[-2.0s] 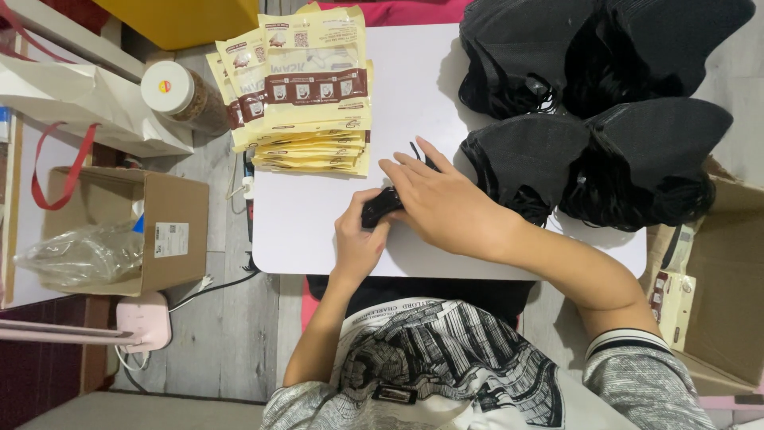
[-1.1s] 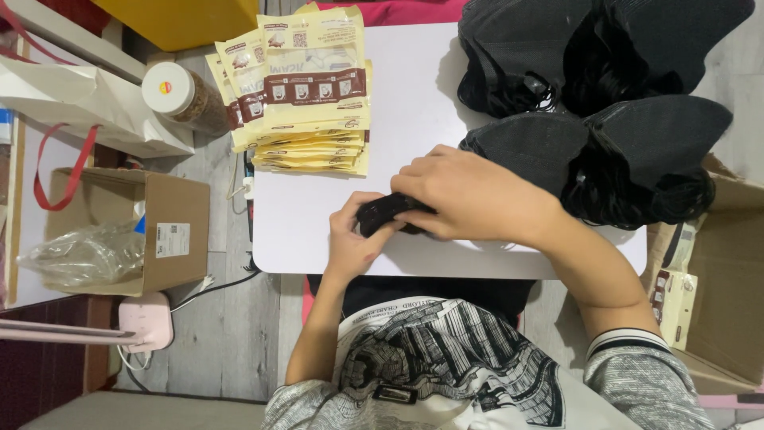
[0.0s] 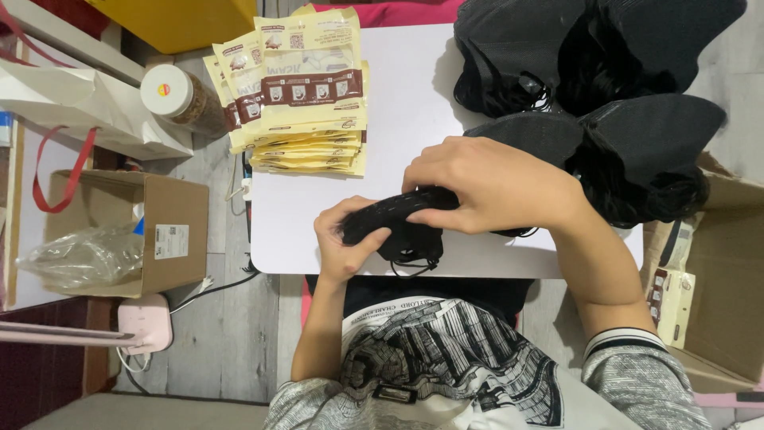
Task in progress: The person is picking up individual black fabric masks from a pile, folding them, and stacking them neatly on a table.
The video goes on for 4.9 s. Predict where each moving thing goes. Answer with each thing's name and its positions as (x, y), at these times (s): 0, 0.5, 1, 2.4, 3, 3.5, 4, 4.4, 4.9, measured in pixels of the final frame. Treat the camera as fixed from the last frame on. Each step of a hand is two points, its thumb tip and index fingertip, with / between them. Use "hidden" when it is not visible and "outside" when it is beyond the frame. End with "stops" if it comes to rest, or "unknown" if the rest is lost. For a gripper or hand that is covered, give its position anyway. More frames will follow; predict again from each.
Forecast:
stack of black fabric masks: (398, 220) (398, 222) (399, 206) (407, 193) stops
left hand: (389, 230)/(379, 208) (379, 237)/(386, 205) (411, 232)/(414, 198) (418, 209)/(415, 194) stops
right hand: (412, 222)/(419, 201) (414, 225)/(418, 204) (415, 196)/(421, 177) (448, 171)/(452, 150) (501, 137)/(503, 110) (516, 143)/(514, 122) (524, 139)/(515, 116) stops

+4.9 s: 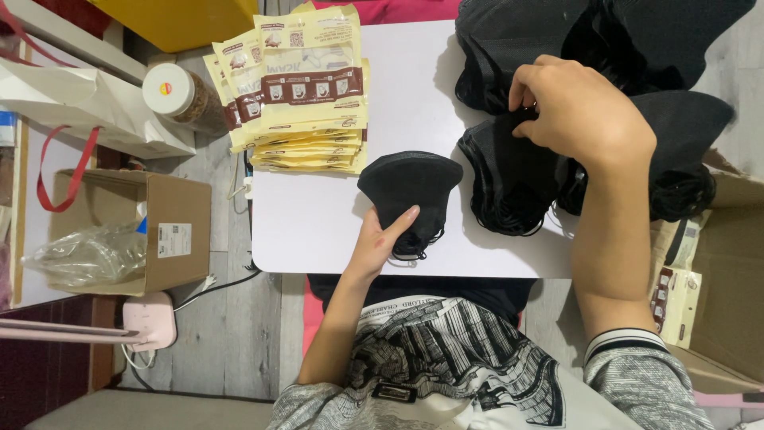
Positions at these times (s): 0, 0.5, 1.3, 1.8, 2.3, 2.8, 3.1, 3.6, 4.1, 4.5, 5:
right hand: (525, 135)/(519, 112) (524, 133)/(524, 114) (523, 132)/(529, 119) (524, 126)/(527, 117) (527, 124)/(530, 108) (524, 124)/(529, 117) stops

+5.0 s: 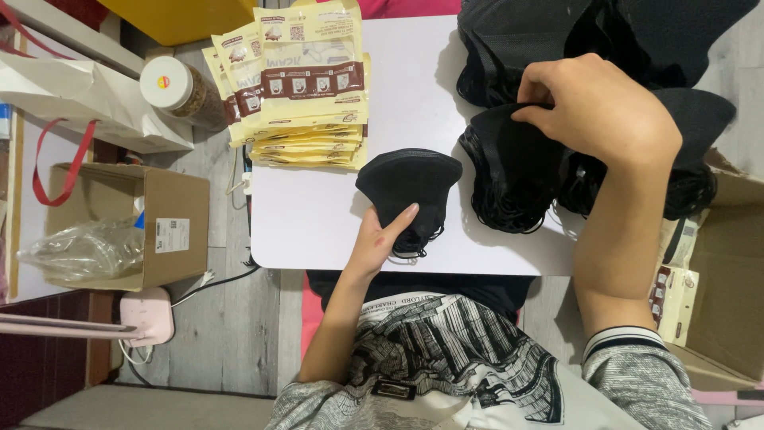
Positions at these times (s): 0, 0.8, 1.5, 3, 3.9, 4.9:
stack of black fabric masks: (409, 191) (409, 191) (409, 190) (409, 192) (407, 186) (422, 118)
single black fabric mask: (522, 153) (521, 153) (521, 151) (531, 137) (518, 127) (472, 188)
left hand: (415, 206)/(415, 193) (415, 207)/(417, 195) (415, 207)/(417, 195) (415, 208)/(417, 193) (414, 201)/(416, 189) (432, 143)/(435, 139)
right hand: (521, 118)/(528, 112) (519, 118)/(528, 112) (521, 116)/(527, 112) (528, 95)/(538, 86) (523, 75)/(546, 88) (504, 147)/(484, 140)

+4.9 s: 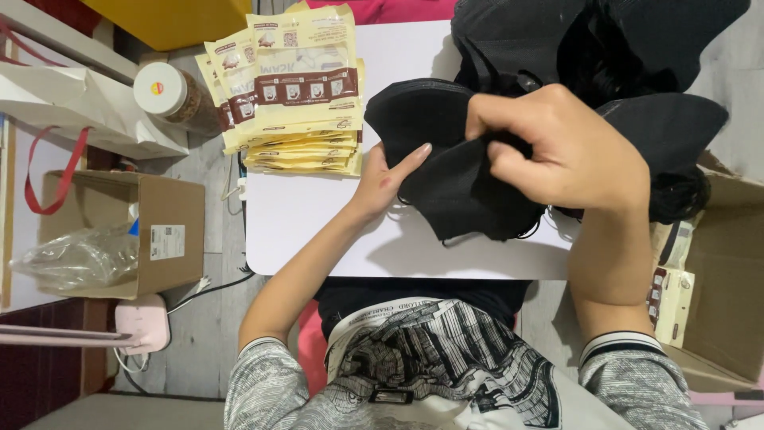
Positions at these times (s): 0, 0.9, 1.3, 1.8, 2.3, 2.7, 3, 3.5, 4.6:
stack of black fabric masks: (418, 123) (420, 128) (419, 128) (417, 121) (420, 136) (420, 141) (420, 143) (420, 146) (416, 174)
single black fabric mask: (468, 195) (432, 207) (424, 188) (422, 165) (423, 149) (424, 149) (424, 150) (424, 154) hidden
left hand: (428, 148)/(431, 144) (428, 151)/(428, 154) (430, 154)/(432, 138) (416, 168)/(411, 140) (423, 169)/(425, 149) (423, 172)/(420, 152) (429, 171)/(433, 154) (404, 186)/(429, 150) (396, 146)/(413, 129)
right hand: (499, 153)/(480, 147) (453, 187)/(446, 185) (450, 166)/(445, 156) (449, 147)/(457, 137) (451, 124)/(467, 119) (452, 119)/(471, 114) (454, 123)/(472, 116) (454, 121)/(464, 89) (431, 153)/(426, 121)

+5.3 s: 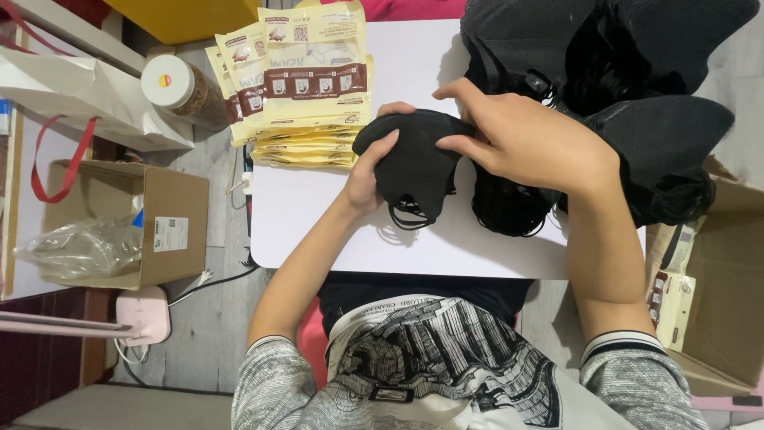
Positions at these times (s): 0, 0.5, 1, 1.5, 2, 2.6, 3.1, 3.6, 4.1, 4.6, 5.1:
stack of black fabric masks: (414, 159) (416, 161) (416, 163) (413, 162) (413, 162) (413, 163) (418, 165) (424, 146) (432, 144) (433, 139) (428, 125)
left hand: (397, 133)/(411, 113) (403, 139)/(411, 114) (398, 156)/(411, 119) (397, 135)/(410, 120) (397, 132)/(410, 119) (397, 136)/(409, 123) (403, 137)/(421, 94) (408, 174)/(429, 147) (434, 175)/(439, 148) (433, 168)/(440, 150) (428, 151)/(440, 139)
right hand: (442, 145)/(440, 101) (444, 146)/(446, 119) (443, 146)/(446, 125) (442, 147)/(443, 121) (442, 148)/(443, 123) (444, 151)/(445, 127) (450, 156)/(451, 129) (458, 140)/(460, 113) (474, 138)/(475, 106) (477, 133)/(480, 103) (499, 115)/(505, 87)

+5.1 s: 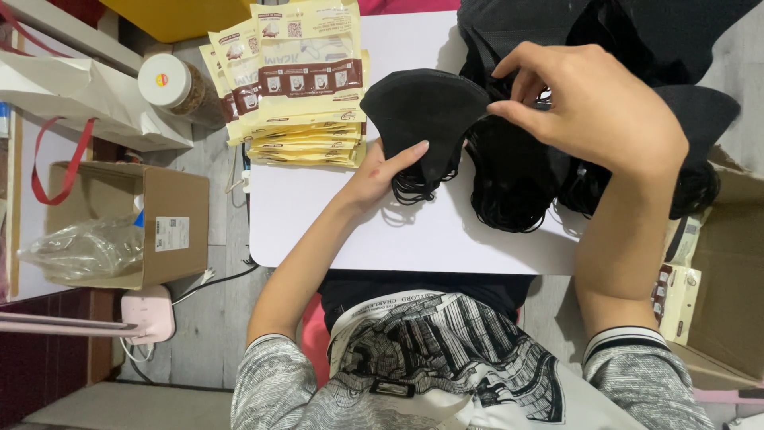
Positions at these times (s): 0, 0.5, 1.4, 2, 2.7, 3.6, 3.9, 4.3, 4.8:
stack of black fabric masks: (424, 121) (410, 107) (410, 107) (407, 105) (407, 107) (410, 109) stops
left hand: (424, 147)/(437, 134) (416, 130)/(411, 105) (415, 127)/(415, 106) (413, 127)/(418, 105) (415, 128)/(418, 106) (417, 130)/(420, 106) stops
right hand: (495, 109)/(501, 80) (524, 120)/(542, 102) (537, 127)/(540, 103) (541, 130)/(544, 106) (540, 121)/(542, 101) (539, 122)/(546, 113) (540, 120)/(546, 113) (548, 116)/(552, 108) (554, 121)/(563, 111)

